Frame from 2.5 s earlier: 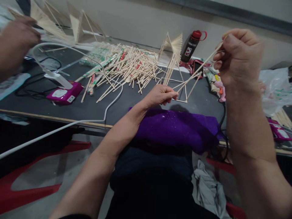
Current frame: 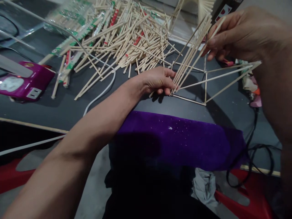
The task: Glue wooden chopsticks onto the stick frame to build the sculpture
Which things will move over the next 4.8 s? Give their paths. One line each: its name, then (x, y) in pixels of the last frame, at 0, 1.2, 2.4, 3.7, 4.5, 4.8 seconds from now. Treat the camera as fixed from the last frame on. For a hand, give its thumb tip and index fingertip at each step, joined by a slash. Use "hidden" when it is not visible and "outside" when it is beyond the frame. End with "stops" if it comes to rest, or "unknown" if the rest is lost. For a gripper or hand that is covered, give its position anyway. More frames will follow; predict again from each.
single wooden chopstick: (199, 56) (199, 57) (198, 58) (194, 56) (191, 56) (190, 59)
right hand: (209, 48)/(208, 43) (207, 52)/(209, 46) (205, 45)/(208, 46) (206, 31)/(208, 34) (205, 32)/(207, 30) (205, 30)/(206, 32)

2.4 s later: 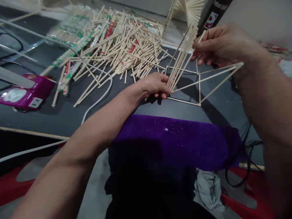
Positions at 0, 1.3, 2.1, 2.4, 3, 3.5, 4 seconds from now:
single wooden chopstick: (188, 62) (185, 60) (182, 61) (181, 64) (181, 63) (184, 62) (201, 39)
left hand: (172, 94)/(172, 90) (171, 93)/(173, 89) (171, 94)/(173, 89) (170, 94)/(174, 89) (170, 93)/(174, 89) (171, 92)/(171, 91) (176, 48)/(179, 40)
right hand: (194, 50)/(196, 51) (193, 38)/(195, 40) (193, 38)/(194, 37) (193, 37)/(193, 38) (192, 39)/(195, 39) (196, 37)/(199, 38) outside

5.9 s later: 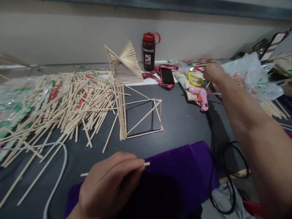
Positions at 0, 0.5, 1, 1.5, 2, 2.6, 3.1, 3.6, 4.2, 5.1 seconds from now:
single wooden chopstick: (116, 169) (110, 171) hidden hidden hidden hidden hidden hidden hidden hidden
scissors with yellow and red handles: (197, 75) hidden hidden hidden outside (106, 184) (110, 189) (106, 193) (115, 179) (113, 183)
left hand: (138, 159)/(144, 166) (133, 158)/(134, 163) (98, 153)/(97, 151) (58, 143)/(62, 147) (90, 133)/(82, 143) (94, 133)/(85, 144) (95, 131)/(87, 144) (94, 131)/(90, 138) (88, 153)/(93, 147) (84, 149)/(93, 142)
right hand: (206, 75)/(204, 76) (216, 60)/(213, 60) outside/(162, 170) (117, 162)/(122, 135) (128, 161)/(135, 139) (128, 157)/(138, 140) (134, 147)/(136, 139) (135, 144)/(137, 137) (127, 153)/(135, 132) (135, 145)/(137, 135)

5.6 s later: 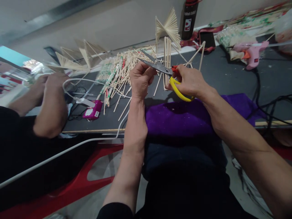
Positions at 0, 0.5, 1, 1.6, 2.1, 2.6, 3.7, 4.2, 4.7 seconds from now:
scissors with yellow and red handles: (171, 74) (172, 75) (172, 75) (171, 74) (172, 75) (172, 75) (178, 72) stops
left hand: (155, 63)/(152, 71) (157, 65)/(154, 74) (154, 64)/(153, 73) (157, 65)/(153, 72) (158, 66)/(154, 77) (157, 66)/(154, 76) (159, 62)/(159, 74) stops
right hand: (168, 85)/(173, 77) (168, 87)/(172, 77) (175, 84)/(175, 81) (171, 83)/(174, 78) (167, 87)/(172, 77) (175, 85)/(175, 80) (172, 85)/(180, 77) (172, 86)/(181, 78) (176, 85)/(179, 78)

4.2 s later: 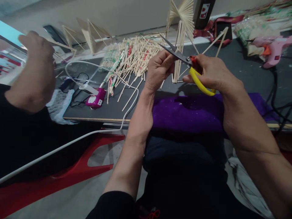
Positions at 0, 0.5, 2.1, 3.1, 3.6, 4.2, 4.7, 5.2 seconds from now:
single wooden chopstick: hidden hidden hidden hidden hidden hidden (165, 49) (179, 29)
scissors with yellow and red handles: (190, 64) (188, 64) (186, 65) (187, 66) (185, 65) (186, 66) (197, 48) (215, 33)
left hand: (175, 50)/(172, 64) (173, 51)/(170, 64) (172, 51)/(168, 68) (177, 55)/(170, 72) unknown
right hand: (182, 79)/(192, 70) (186, 77)/(189, 71) (187, 77)/(187, 71) (180, 79)/(186, 70) (185, 76)/(187, 69) (185, 76)/(187, 69) (189, 64)/(193, 53) (204, 51)/(208, 42)

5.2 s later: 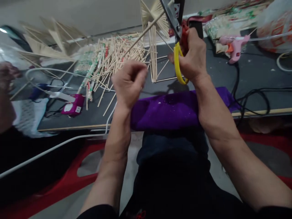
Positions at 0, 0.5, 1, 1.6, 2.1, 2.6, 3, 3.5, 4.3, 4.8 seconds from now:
single wooden chopstick: (145, 32) (138, 50) (140, 44) (142, 37) (139, 48) (139, 60) (133, 81) (139, 89) stops
scissors with yellow and red handles: (179, 37) (172, 47) (173, 45) (172, 43) (171, 45) (168, 53) (163, 63) (163, 71) (161, 71) (160, 70)
left hand: (155, 84)/(159, 85) (161, 104)/(162, 103) (175, 101)/(176, 101) (172, 86)/(174, 85) (172, 86)/(173, 87) (153, 66)/(155, 67) (140, 65)/(142, 65) (149, 64)/(150, 72) (150, 59)/(155, 72) (150, 60)/(152, 74)
right hand: (172, 53)/(175, 44) (169, 63)/(172, 53) (166, 59)/(169, 49) (170, 59)/(175, 51) (163, 60)/(171, 56) (160, 72)/(166, 68) (159, 79)/(163, 75) (160, 85)/(164, 81) stops

